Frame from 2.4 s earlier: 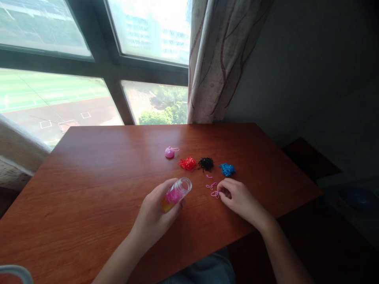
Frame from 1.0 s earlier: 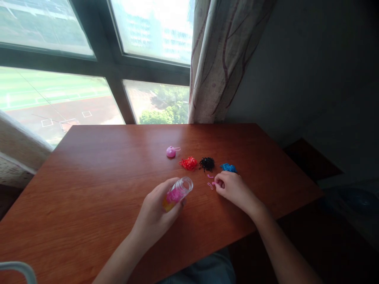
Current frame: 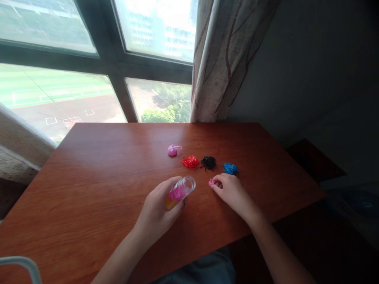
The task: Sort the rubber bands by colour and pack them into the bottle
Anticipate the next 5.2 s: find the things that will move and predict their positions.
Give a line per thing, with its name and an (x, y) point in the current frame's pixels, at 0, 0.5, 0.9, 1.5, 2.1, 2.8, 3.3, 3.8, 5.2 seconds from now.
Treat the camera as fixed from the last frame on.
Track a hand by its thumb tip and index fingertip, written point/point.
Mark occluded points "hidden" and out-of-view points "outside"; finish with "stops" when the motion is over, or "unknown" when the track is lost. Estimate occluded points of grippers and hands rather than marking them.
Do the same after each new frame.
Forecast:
clear plastic bottle: (180, 192) (181, 193) (184, 193) (184, 195) (183, 195) (181, 194) (178, 192) (175, 190) (172, 186)
pink rubber bands: (211, 182) (212, 182) (211, 180) (196, 186) (194, 183) (192, 182) (186, 184) (178, 185) hidden
left hand: (184, 195)/(185, 181) (183, 197)/(185, 182) (183, 199)/(188, 184) (182, 201)/(188, 185) (185, 201)/(189, 186) (186, 201)/(189, 187) (187, 198)/(186, 183) (183, 193)/(181, 182) (179, 189)/(176, 179)
right hand: (212, 183)/(212, 186) (214, 182)/(213, 185) (210, 183)/(210, 185) (197, 187)/(192, 193) (196, 184)/(192, 189) (194, 185)/(193, 186) (198, 178)/(188, 178) (200, 177)/(189, 175) (176, 161)/(182, 157)

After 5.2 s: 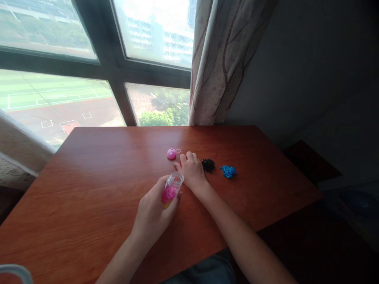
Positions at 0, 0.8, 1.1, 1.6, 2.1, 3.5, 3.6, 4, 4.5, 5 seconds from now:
clear plastic bottle: (172, 189) (173, 191) (178, 191) (185, 196) (183, 195) stops
red rubber bands: hidden (193, 160) (203, 163) (203, 169) (204, 170) (202, 172) (202, 172) (201, 173) (200, 174) (195, 172)
left hand: (179, 193)/(176, 182) (179, 194)/(178, 183) (182, 196)/(183, 185) (184, 203)/(189, 195) (182, 201)/(189, 189) (182, 202)/(187, 190) (183, 202)/(188, 189) (182, 202)/(189, 188) (182, 200)/(187, 186) (180, 201)/(186, 185)
right hand: (176, 165)/(181, 161) (185, 154)/(187, 161) (204, 145)/(204, 156) (205, 155)/(204, 159) (207, 156)/(205, 160) (203, 154)/(204, 159) (203, 153)/(204, 160) (207, 149)/(203, 164) (207, 150)/(202, 166) (201, 153)/(196, 169)

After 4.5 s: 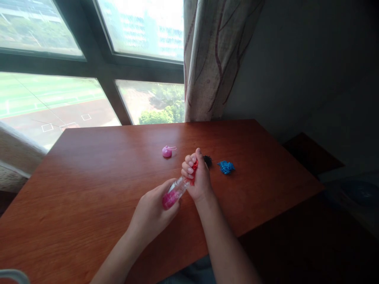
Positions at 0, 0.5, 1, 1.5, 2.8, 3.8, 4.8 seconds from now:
right hand: (200, 146)/(196, 163) (193, 150)/(189, 166) (193, 152)/(192, 167) (194, 151)/(188, 161) (186, 167)/(187, 159) (194, 154)/(189, 157) (188, 162)/(187, 159)

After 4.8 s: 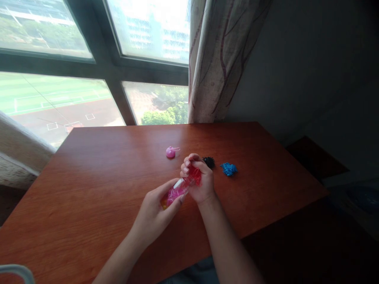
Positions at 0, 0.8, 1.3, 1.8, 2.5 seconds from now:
right hand: (193, 162)/(192, 160) (201, 152)/(193, 160) (198, 165)/(196, 154) (189, 172)/(193, 161) (192, 170)/(194, 161)

